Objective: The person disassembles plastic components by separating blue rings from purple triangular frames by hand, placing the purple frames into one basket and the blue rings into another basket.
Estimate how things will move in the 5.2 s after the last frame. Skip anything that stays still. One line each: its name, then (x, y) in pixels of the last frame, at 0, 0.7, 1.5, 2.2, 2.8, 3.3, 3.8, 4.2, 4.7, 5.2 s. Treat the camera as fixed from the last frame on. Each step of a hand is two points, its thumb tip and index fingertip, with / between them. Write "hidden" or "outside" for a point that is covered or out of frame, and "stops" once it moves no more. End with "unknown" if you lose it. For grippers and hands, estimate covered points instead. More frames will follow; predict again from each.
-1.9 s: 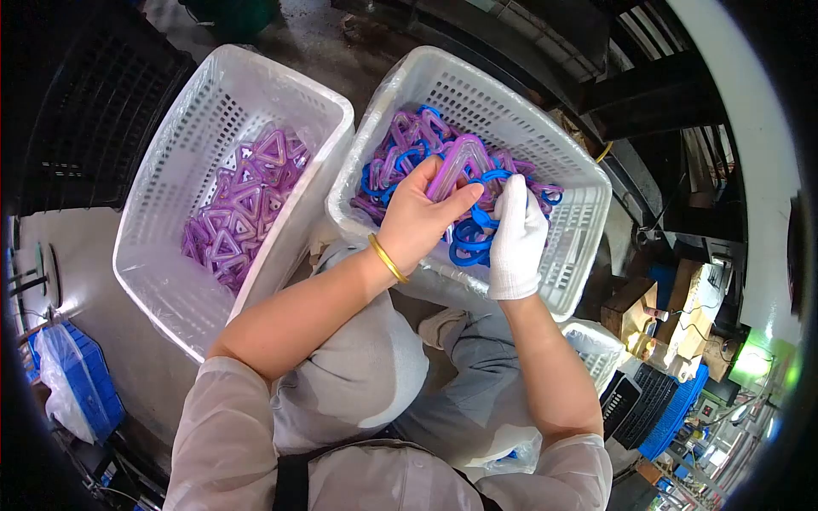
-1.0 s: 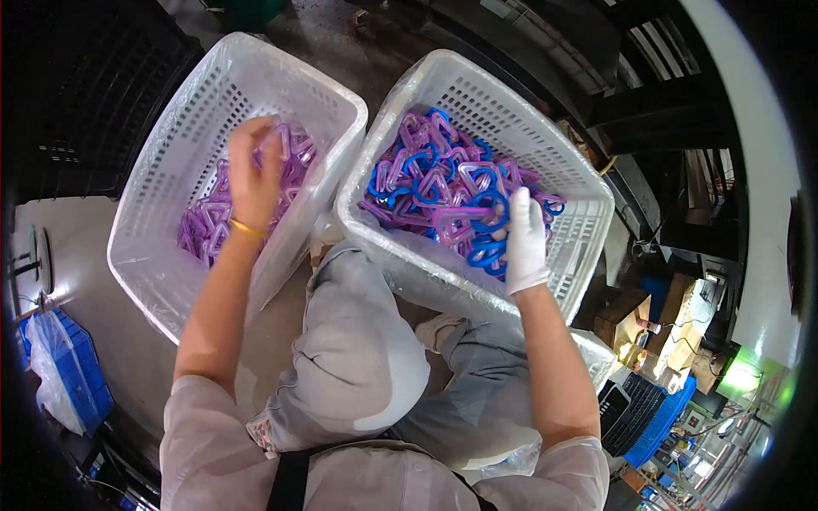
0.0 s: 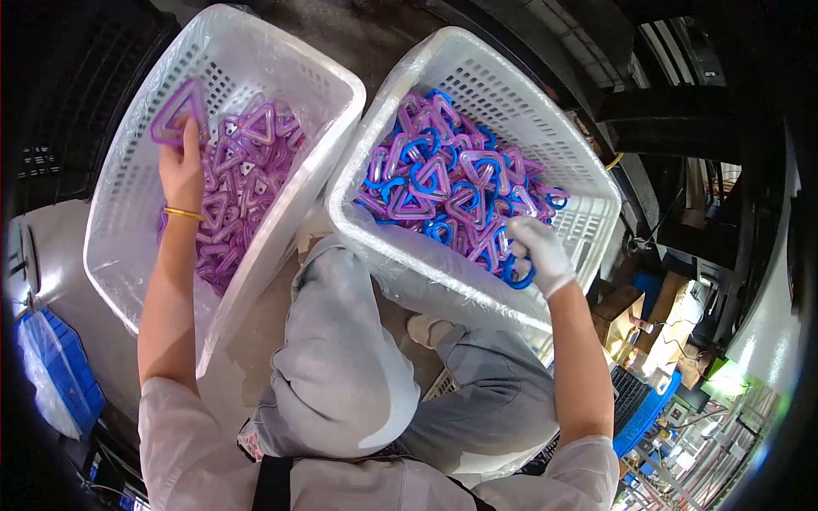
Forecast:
purple triangular frame: (182, 115) (455, 176) (465, 208) (451, 221) (451, 221) hidden hidden hidden hidden hidden
blue plastic ring: (509, 243) (490, 215) (492, 207) (460, 219) (460, 219) hidden hidden hidden hidden hidden
purple triangular frame: hidden hidden hidden hidden (184, 196) (457, 170) (452, 206) (457, 219) (472, 222) (458, 239)
blue plastic ring: hidden hidden hidden hidden (506, 237) (517, 191) (486, 212) (490, 223) (492, 225) hidden
blue plastic ring: hidden hidden hidden hidden hidden (534, 244) (521, 245) (511, 246) (497, 247) (501, 246)
left hand: (193, 123)/(196, 119) (464, 178)/(463, 171) (473, 218)/(489, 174) (222, 224)/(226, 204) (190, 188)/(179, 190) (473, 163)/(464, 159) (482, 202)/(474, 190) (478, 221)/(477, 209) (475, 227)/(478, 207) (236, 190)/(221, 169)
right hand: (514, 227)/(509, 226) (497, 201)/(503, 195) (514, 181)/(499, 193) (520, 238)/(517, 223) (486, 244)/(501, 242) (535, 204)/(525, 208) (501, 208)/(501, 199) (491, 211)/(505, 196) (499, 188)/(496, 204) (496, 212)/(491, 221)

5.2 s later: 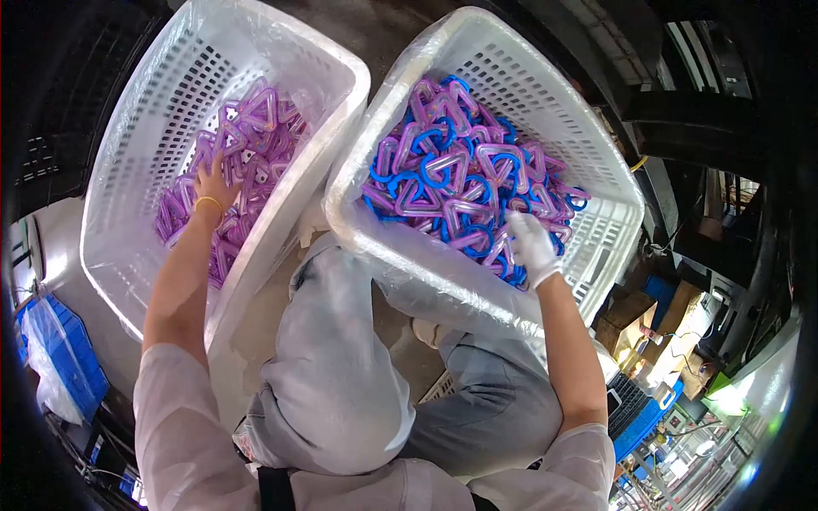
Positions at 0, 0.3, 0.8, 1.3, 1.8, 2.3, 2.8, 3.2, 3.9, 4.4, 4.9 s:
purple triangular frame: hidden hidden hidden (234, 213) (349, 129) (453, 200) (461, 202) (453, 202) (468, 213) stops
blue plastic ring: (516, 250) (511, 249) (522, 241) (517, 212) (506, 219) (476, 234) (491, 212) (474, 217) hidden hidden hidden
left hand: (236, 179)/(221, 157) (246, 210)/(234, 198) (242, 234)/(240, 218) (242, 216)/(235, 209) (334, 117)/(354, 117) (469, 224)/(467, 196) (466, 215)/(459, 178) (223, 126)/(208, 113) (233, 257)/(218, 211) (224, 264)/(222, 240) (161, 130)/(151, 108)
right hand: (513, 214)/(507, 222) (519, 238)/(515, 222) (518, 243)/(519, 235) (534, 211)/(522, 203) (535, 221)/(525, 209) (485, 219)/(499, 210) (513, 177)/(500, 191) (485, 196)/(483, 192) (624, 272)/(624, 264) (516, 392)/(510, 391) (512, 388)/(504, 387)

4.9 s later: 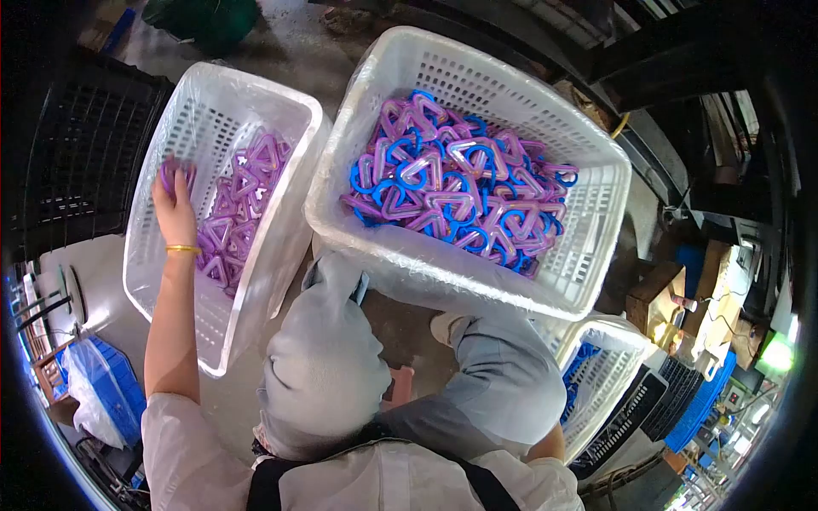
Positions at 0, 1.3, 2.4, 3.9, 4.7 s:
purple triangular frame: (176, 178) (430, 168) (434, 220) hidden hidden
blue plastic ring: hidden (507, 255) (497, 217) (412, 213) (427, 222)
left hand: (181, 173)/(171, 159) (422, 190)/(421, 174) (230, 175)/(221, 159) (386, 199)/(392, 193) (392, 227)/(394, 194)
right hand: (542, 382)/(533, 383) (493, 226)/(483, 206) (491, 197)/(479, 203) (460, 235)/(430, 209) (424, 200)/(439, 215)

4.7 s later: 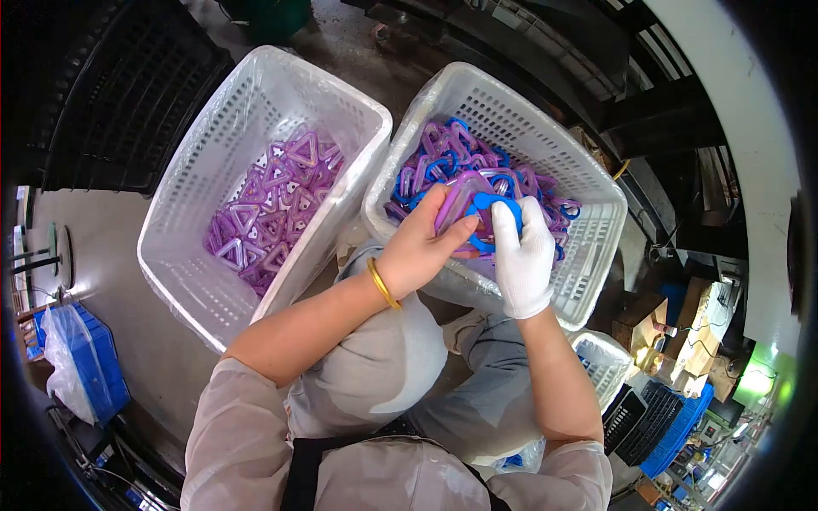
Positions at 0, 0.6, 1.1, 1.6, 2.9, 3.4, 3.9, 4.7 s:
purple triangular frame: (463, 208) (473, 232) (477, 224) (477, 224) hidden hidden hidden hidden
blue plastic ring: (496, 222) (494, 202) hidden hidden hidden hidden hidden hidden
purple triangular frame: hidden hidden hidden hidden (489, 236) (483, 229) (488, 219) (492, 230)
blue plastic ring: hidden hidden hidden hidden (528, 242) (502, 217) (499, 242) (514, 219)
blue plastic ring: hidden hidden hidden hidden (516, 311) (510, 278) (513, 287) (513, 269)
left hand: (477, 221)/(474, 198) (472, 231)/(476, 217) (282, 219)/(273, 201) (276, 257)/(280, 252) (503, 224)/(508, 232) (495, 215)/(501, 216) (496, 223)/(494, 201) (492, 245)/(504, 220)
right hand: (498, 206)/(504, 219) (518, 189)/(502, 189) (587, 241)/(589, 232) (537, 389)/(530, 391) (512, 268)/(514, 264) (511, 237)/(519, 228) (519, 234)/(522, 240) (529, 213)/(519, 236)

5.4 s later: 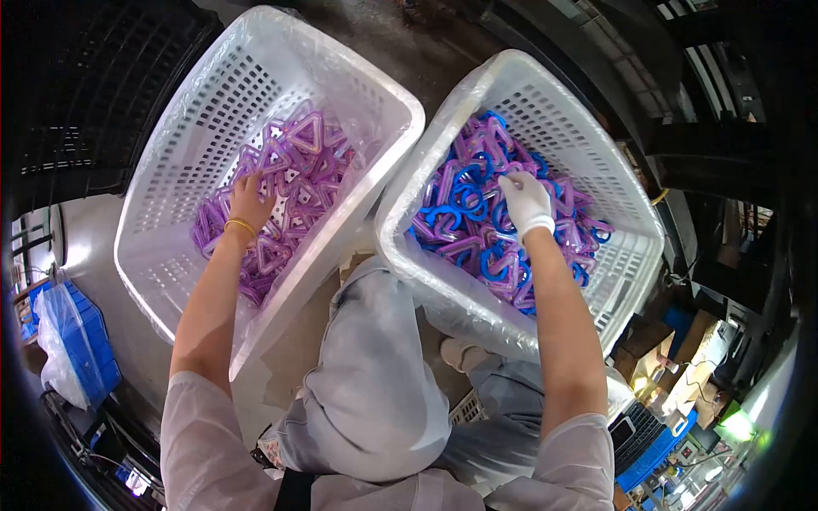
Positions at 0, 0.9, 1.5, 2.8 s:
left hand: (271, 196)/(259, 169) (293, 230)/(279, 219) stops
right hand: (502, 179)/(511, 178) (497, 193)/(506, 170) (536, 195)/(540, 190) (515, 225)/(520, 222)

